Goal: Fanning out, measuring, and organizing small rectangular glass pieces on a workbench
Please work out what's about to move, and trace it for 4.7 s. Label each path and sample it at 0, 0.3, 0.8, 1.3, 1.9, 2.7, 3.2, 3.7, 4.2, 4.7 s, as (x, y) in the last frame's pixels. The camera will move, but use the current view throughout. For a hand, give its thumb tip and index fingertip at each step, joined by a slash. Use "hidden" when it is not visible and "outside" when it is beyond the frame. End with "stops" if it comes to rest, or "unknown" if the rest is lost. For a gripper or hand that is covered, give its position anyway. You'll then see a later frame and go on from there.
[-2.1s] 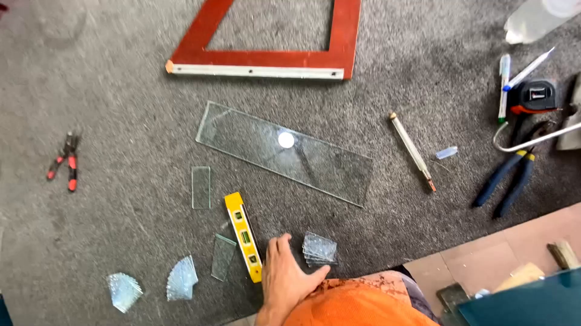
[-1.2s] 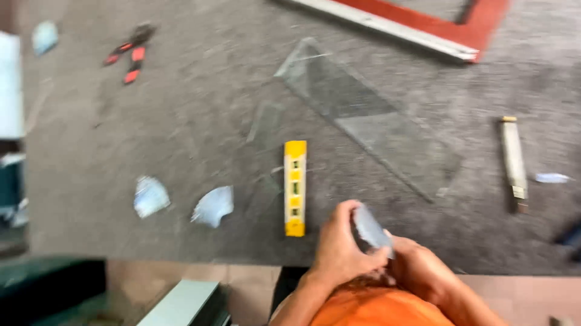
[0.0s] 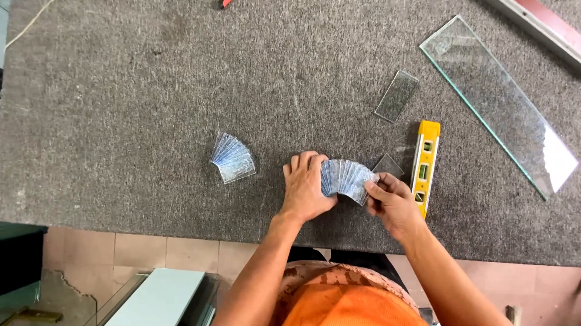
fanned stack of glass pieces: (354, 180) (351, 181) (347, 182) (345, 182) (345, 183) (344, 185) stops
left hand: (332, 200)/(325, 162) (329, 202)/(325, 159) (331, 203)/(326, 163) (332, 203)/(326, 165) (335, 178)/(329, 165) (336, 180)/(330, 165) (331, 171)/(330, 167) (333, 162)/(336, 165) (323, 155)/(334, 162) (332, 169)/(335, 163)
right hand: (366, 184)/(369, 181) (359, 184)/(364, 182) (357, 184)/(362, 183) (355, 184)/(361, 183) (356, 185)/(363, 183) (346, 184)/(347, 177) (346, 183)/(346, 179) (345, 182)/(346, 178) stops

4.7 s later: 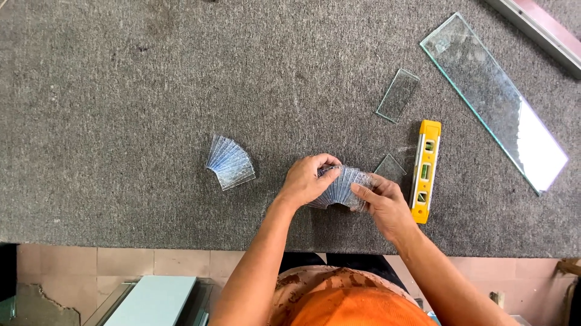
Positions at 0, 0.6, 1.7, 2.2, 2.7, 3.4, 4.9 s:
small tapered glass piece: (389, 168) (389, 168) (393, 169) (386, 194) (369, 161) (366, 166) (337, 156)
left hand: (337, 173)/(340, 167) (336, 172)/(340, 167) (337, 173)/(341, 167) (336, 173)/(340, 167) (338, 175)/(339, 164) (338, 175)/(338, 166) (340, 175)/(330, 158)
right hand: (349, 185)/(349, 181) (350, 184)/(349, 181) (393, 193)/(383, 164) (398, 203)/(400, 204) (393, 156)/(389, 155) (392, 163)/(384, 160) (342, 146)/(330, 152)

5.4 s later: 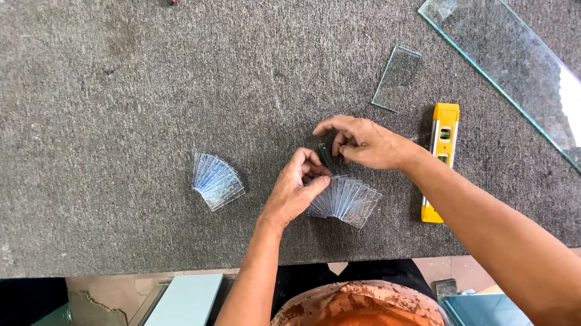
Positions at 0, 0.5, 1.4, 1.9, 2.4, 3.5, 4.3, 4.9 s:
left hand: (328, 182)/(319, 166) (318, 176)/(317, 166) (330, 189)/(328, 175) (331, 190)/(331, 175) (334, 186)/(332, 173) (332, 187)/(334, 172) (317, 179)/(321, 158) (322, 184)/(318, 165)
right hand: (345, 148)/(318, 133) (377, 149)/(367, 131) (361, 203)/(360, 185) (329, 158)/(315, 133) (329, 154)/(319, 146) (332, 152)/(325, 142) (428, 170)/(450, 171) (426, 185)/(455, 179)

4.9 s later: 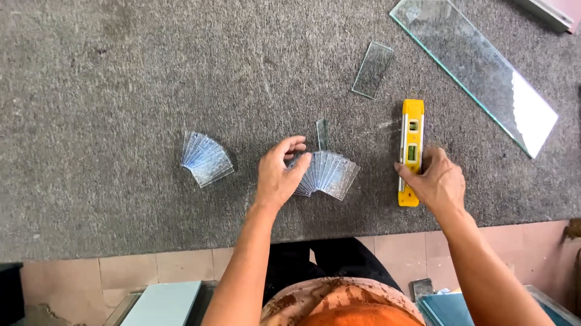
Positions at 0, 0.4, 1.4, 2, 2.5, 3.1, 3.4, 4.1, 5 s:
yellow spirit level: (411, 152) (416, 174) (338, 175) (343, 175) (410, 155) (354, 147) (354, 147) (354, 147) (402, 154)
left hand: (308, 157)/(305, 141) (298, 171)/(289, 154) (262, 224)/(257, 191) (302, 168)/(299, 146) (309, 160)/(313, 150) (309, 161)/(310, 147) (307, 159)/(307, 144) (306, 160)/(307, 144) (311, 161)/(310, 145)
right hand: (401, 164)/(425, 160) (404, 178)/(417, 194) (350, 187)/(366, 188) (338, 205)/(351, 207) (411, 178)/(420, 185) (314, 135)/(306, 114) (311, 134)/(305, 131) (315, 129)/(314, 127) (394, 171)/(407, 176)

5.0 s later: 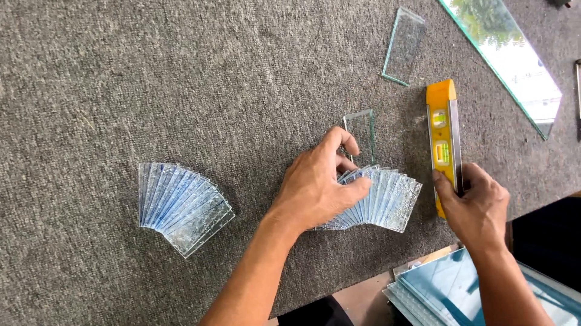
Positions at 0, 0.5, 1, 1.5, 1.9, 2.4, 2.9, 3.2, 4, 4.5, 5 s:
yellow spirit level: (444, 150) (431, 207) (418, 200) (416, 201) (417, 201) (416, 201) (416, 201) (424, 200) (472, 170) stops
left hand: (366, 184)/(354, 157) (367, 186)/(354, 158) (362, 185)/(352, 158) (361, 185)/(352, 155) (362, 185)/(352, 155) (359, 185)/(351, 155) (361, 184)/(349, 156) (359, 185)/(349, 155) (365, 186)/(352, 161) (364, 185)/(354, 162) (365, 187)/(366, 172)
right hand: (437, 174)/(451, 177) (422, 240)/(435, 251) (413, 232)/(427, 242) (412, 233)/(431, 231) (414, 237)/(430, 225) (416, 231)/(427, 231) (413, 234)/(430, 227) (434, 229)/(447, 228) (417, 85)/(436, 59) (382, 76)/(415, 76) (401, 61)/(405, 70)

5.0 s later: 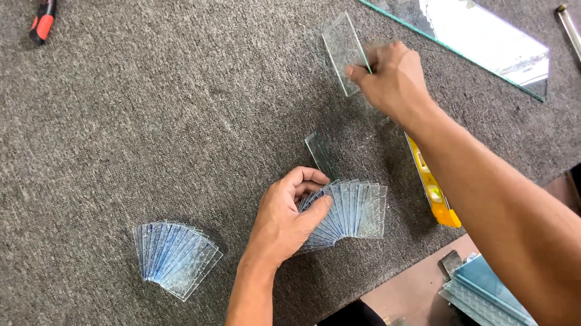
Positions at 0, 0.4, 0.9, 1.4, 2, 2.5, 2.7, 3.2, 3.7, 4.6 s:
small tapered glass piece: (320, 157) (320, 157) (320, 157) (319, 145) (330, 94) stops
small rectangular glass piece: (346, 53) (389, 139) (391, 132) (402, 120) (402, 120) (402, 119) (398, 124) (392, 174) (366, 171) (374, 162)
left hand: (328, 200)/(329, 186) (328, 199)/(329, 185) (328, 201)/(329, 185) (330, 199)/(330, 185) (329, 195)/(333, 181) (327, 198)/(328, 185) (330, 196)/(331, 185) (331, 198)/(324, 178) (330, 197)/(325, 172) (328, 200)/(332, 181)
right hand: (347, 71)/(354, 77) (399, 168)/(415, 159) (396, 153)/(416, 121) (321, 157)/(305, 132) (341, 89)/(349, 43) (385, 162)/(409, 126) (384, 169)/(406, 140) (402, 189)/(408, 189) (387, 185)/(380, 176) (399, 204)/(391, 197)

